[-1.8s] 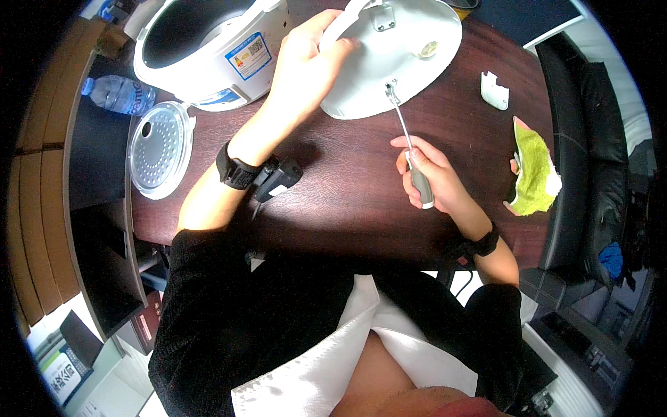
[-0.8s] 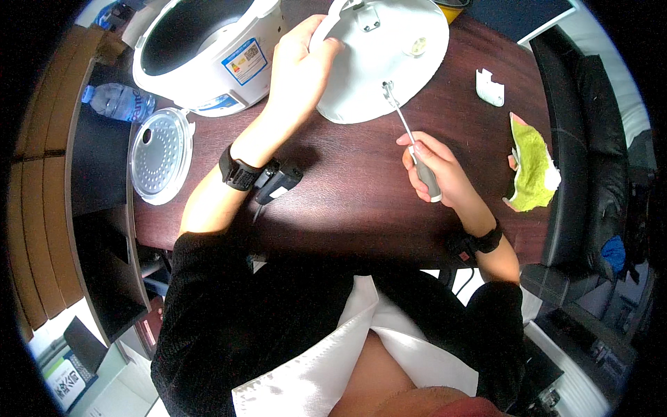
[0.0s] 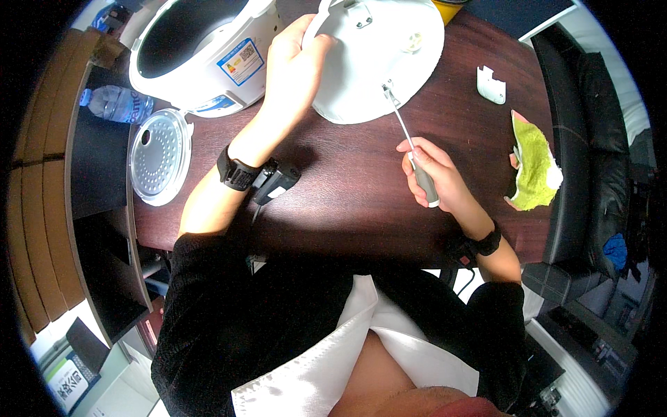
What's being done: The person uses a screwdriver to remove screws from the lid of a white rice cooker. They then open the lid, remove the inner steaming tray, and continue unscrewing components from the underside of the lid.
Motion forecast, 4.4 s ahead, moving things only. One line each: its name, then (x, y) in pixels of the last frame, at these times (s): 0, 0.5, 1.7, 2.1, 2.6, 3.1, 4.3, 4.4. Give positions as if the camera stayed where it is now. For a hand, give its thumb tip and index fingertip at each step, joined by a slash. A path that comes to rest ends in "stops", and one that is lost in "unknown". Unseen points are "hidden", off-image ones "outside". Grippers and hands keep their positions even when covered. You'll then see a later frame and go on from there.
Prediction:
gray-handled screwdriver: (415, 157) (422, 149) (416, 155) (436, 141) (421, 153) (420, 152) (432, 146) (434, 144)
left hand: (327, 39)/(335, 24) (328, 40)/(339, 28) (335, 42)/(344, 33) (335, 42)/(344, 33) (331, 40)/(341, 30) (333, 40)/(342, 28) (338, 42)/(345, 33) (338, 42)/(345, 33)
right hand: (415, 148)/(401, 150) (418, 148)/(408, 146) (416, 150)/(401, 148) (430, 146)/(431, 133) (420, 149)/(407, 152) (419, 149)/(406, 151) (424, 146)/(420, 136) (426, 144)/(426, 129)

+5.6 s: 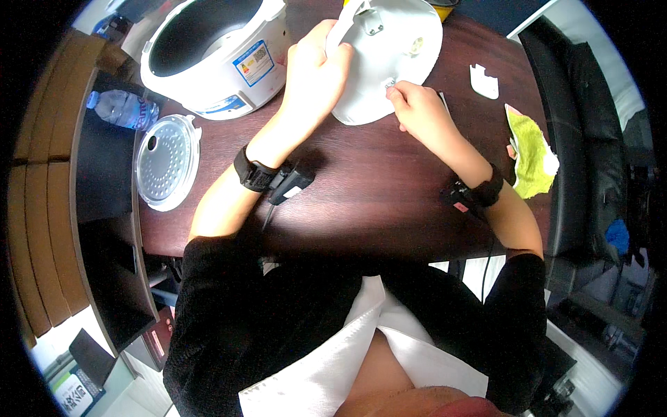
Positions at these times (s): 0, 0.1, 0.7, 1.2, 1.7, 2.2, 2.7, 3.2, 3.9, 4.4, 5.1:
gray-handled screwdriver: (444, 102) (444, 102) (444, 102) (444, 102) (444, 102) (444, 102) (444, 102) (460, 143) (418, 143) (412, 143) (416, 137)
small screw: hidden hidden hidden (463, 97) (468, 102) (473, 106) (478, 110) stops
left hand: (345, 44)/(352, 34) (346, 45)/(353, 34) (346, 45)/(352, 32) (344, 46)/(350, 33) (346, 46)/(352, 33) (349, 47)/(353, 37) (348, 47)/(352, 38) (331, 37)/(337, 25) (338, 38)/(341, 25) (335, 45)/(344, 28) (337, 46)/(340, 32)
right hand: (389, 90)/(395, 101) (389, 88)/(393, 102) (387, 89)/(398, 91) (467, 99)/(471, 101) (492, 95)/(494, 98) (477, 89)/(480, 90) (484, 108)/(486, 108) (456, 152)/(459, 151) (422, 145)/(409, 153) (424, 138)/(402, 153) (427, 131)/(405, 146)

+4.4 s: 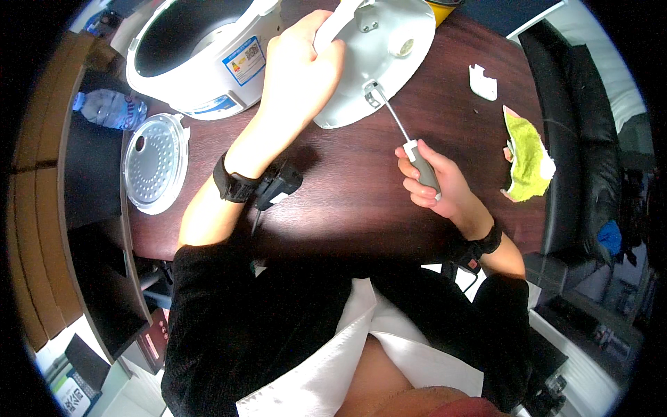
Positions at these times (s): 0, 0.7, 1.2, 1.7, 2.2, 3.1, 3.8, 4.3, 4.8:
white rice cooker lid: (375, 59) (377, 57) (359, 55) (352, 53) (350, 51) (335, 60) (347, 58) stops
gray-handled screwdriver: (411, 147) (417, 141) (417, 137) (416, 140) (416, 132) (419, 135) (428, 140) stops
left hand: (334, 43)/(344, 25) (336, 44)/(339, 29) (325, 61)/(326, 43) (317, 59)/(320, 43) (316, 61)/(319, 39) (281, 90)/(282, 82) (297, 80)/(308, 61) (300, 78)/(304, 31) (294, 70)/(302, 53)
right hand: (422, 140)/(399, 155) (426, 134)/(402, 149) (410, 129)/(392, 148) (407, 128)/(390, 151) (402, 125)/(394, 151) (401, 125)/(400, 153) (413, 125)/(404, 154) (410, 131)/(398, 155) (406, 134)/(397, 154)

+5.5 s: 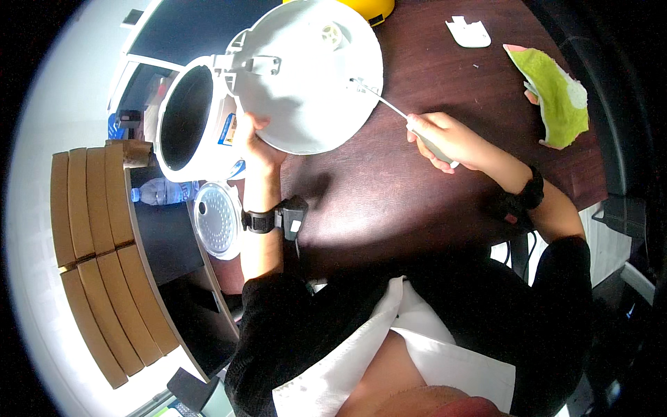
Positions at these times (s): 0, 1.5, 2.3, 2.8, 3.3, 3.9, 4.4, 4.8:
white rice cooker lid: (307, 76) (312, 87) (315, 93) stops
gray-handled screwdriver: (411, 123) (416, 132) (408, 131) (405, 116) (409, 121) (404, 106) (407, 115) (402, 130)
left hand: (261, 113)/(264, 89) (264, 116)/(267, 92) (264, 105)/(262, 92) (261, 111)/(264, 109) (267, 114)/(268, 112) (268, 113)/(267, 105) (267, 107)/(269, 102) (273, 116)/(272, 102)
right hand: (410, 116)/(414, 142) (417, 121)/(417, 148) (405, 124)/(412, 147) (398, 110)/(427, 137) (396, 107)/(421, 135) (395, 101)/(433, 127) (393, 101)/(421, 131) (389, 110)/(406, 141)

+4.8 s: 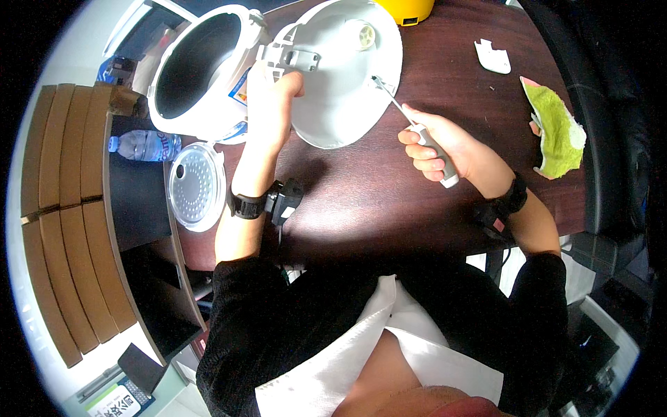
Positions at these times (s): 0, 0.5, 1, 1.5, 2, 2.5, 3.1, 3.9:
white rice cooker lid: (341, 72) (338, 73) (341, 71) (342, 66) (339, 68) (338, 68) (340, 67) (370, 139)
gray-handled screwdriver: (416, 128) (419, 114) (422, 99) (422, 111) (423, 101) (421, 92) (423, 115) (466, 94)
left hand: (294, 81)/(296, 68) (295, 79)/(297, 69) (293, 75)/(296, 70) (300, 62)/(308, 54) (299, 61)/(304, 69) (300, 61)/(307, 64) (303, 64)/(311, 53) (339, 124)/(348, 70)
right hand: (406, 106)/(419, 139) (408, 99)/(430, 131) (408, 92)/(441, 109) (410, 96)/(434, 128) (408, 90)/(442, 118) (409, 85)/(445, 110) (410, 94)/(432, 128) (440, 91)/(440, 95)

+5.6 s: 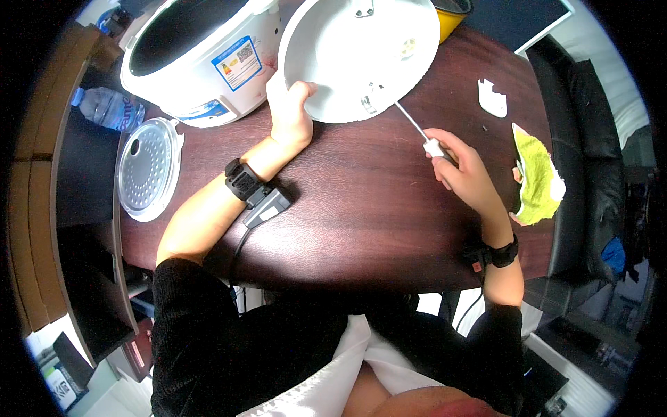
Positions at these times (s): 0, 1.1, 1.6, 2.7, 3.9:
white rice cooker lid: (357, 54) (348, 32) (310, 58) (284, 60) (270, 71)
gray-handled screwdriver: (430, 145) (442, 142) (407, 166) (390, 145) (396, 136)
left hand: (308, 84)/(314, 72) (285, 69)/(278, 31) (252, 115)/(245, 72) (236, 128)/(237, 85) (214, 138)/(222, 81)
right hand: (432, 160)/(425, 137) (440, 170)/(436, 145) (409, 187)/(403, 159) (391, 159)/(389, 136) (389, 148)/(397, 135)

